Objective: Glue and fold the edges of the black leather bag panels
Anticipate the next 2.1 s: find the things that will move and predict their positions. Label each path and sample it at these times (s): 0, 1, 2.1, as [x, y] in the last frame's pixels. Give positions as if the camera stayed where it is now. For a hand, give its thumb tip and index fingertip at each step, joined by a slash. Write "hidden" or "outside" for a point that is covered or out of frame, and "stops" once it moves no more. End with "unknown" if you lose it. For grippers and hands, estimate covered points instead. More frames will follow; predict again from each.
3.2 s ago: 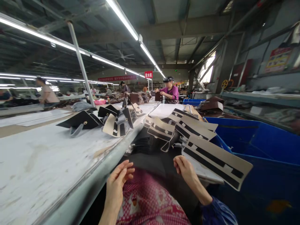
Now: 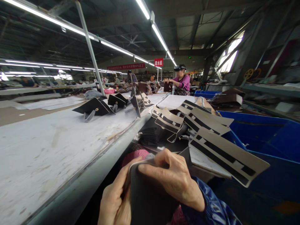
beige panel with black strips: [128, 181] [133, 176] [131, 172]

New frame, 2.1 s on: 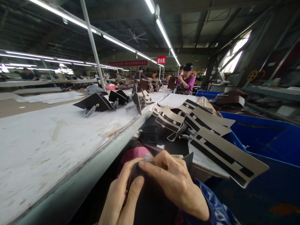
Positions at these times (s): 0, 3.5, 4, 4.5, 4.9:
beige panel with black strips: [133, 169] [140, 157] [149, 156] [151, 154] [157, 145]
black leather panel: [154, 200] [139, 182] [150, 178] [153, 176] [162, 172]
left hand: [139, 172]/[140, 161] [125, 166]/[129, 163] unknown
right hand: [154, 167]/[141, 163] [146, 159]/[145, 156] [173, 143]/[174, 149] [175, 141]/[179, 148] [173, 143]/[177, 151]

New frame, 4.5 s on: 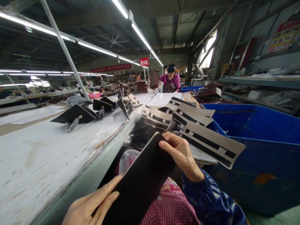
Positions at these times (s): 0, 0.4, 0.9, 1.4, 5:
beige panel with black strips: [137, 159] [141, 149] [149, 146] [149, 151] hidden
black leather panel: [141, 181] [148, 175] [152, 178] [156, 180] hidden
left hand: [115, 192]/[122, 176] [134, 165]/[133, 155] [135, 166]/[137, 161] unknown
right hand: [158, 141]/[164, 147] [156, 143]/[162, 151] [155, 149]/[161, 155] [157, 148]/[163, 156] [172, 156]/[169, 155]

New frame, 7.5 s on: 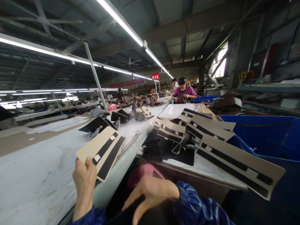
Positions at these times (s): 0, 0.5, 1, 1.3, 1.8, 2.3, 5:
beige panel with black strips: [102, 152] [135, 167] [149, 171] [139, 183] [140, 185] [144, 181] [155, 164]
black leather panel: [141, 214] [154, 202] [165, 215] [162, 211] [162, 213] [165, 216] [150, 194]
left hand: [92, 154]/[91, 157] [120, 180]/[119, 175] [145, 186]/[140, 170] [148, 194]/[143, 171] unknown
right hand: [128, 222]/[126, 210] [157, 169]/[156, 172] [160, 183]/[152, 179] [156, 177]/[148, 175] [157, 177]/[148, 175] [160, 177]/[151, 176] [180, 163]/[182, 165]

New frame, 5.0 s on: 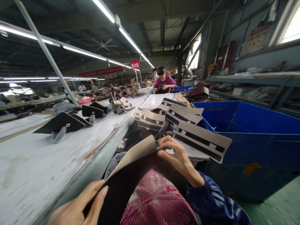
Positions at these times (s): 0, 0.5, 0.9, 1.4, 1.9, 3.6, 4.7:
beige panel with black strips: [134, 155] [134, 161] [134, 159] [132, 157] [140, 148] [131, 162] [108, 215]
black leather panel: [124, 187] [134, 190] [135, 189] [138, 181] [144, 179] [136, 183] outside
right hand: [155, 151]/[158, 152] [157, 145]/[159, 148] [157, 143]/[160, 147] [155, 145]/[159, 148] [154, 147]/[158, 149] [139, 154]/[146, 162] unknown

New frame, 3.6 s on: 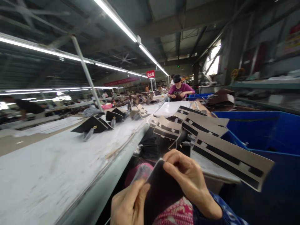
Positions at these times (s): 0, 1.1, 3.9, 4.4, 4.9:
beige panel with black strips: [154, 169] [142, 218] hidden hidden hidden
black leather panel: [159, 193] outside hidden hidden hidden
black leather panel: hidden [160, 163] [176, 148] [172, 149] [162, 141]
left hand: [144, 184]/[150, 184] [124, 206]/[141, 210] [109, 152]/[105, 159] [106, 154]/[105, 159] [106, 152]/[107, 157]

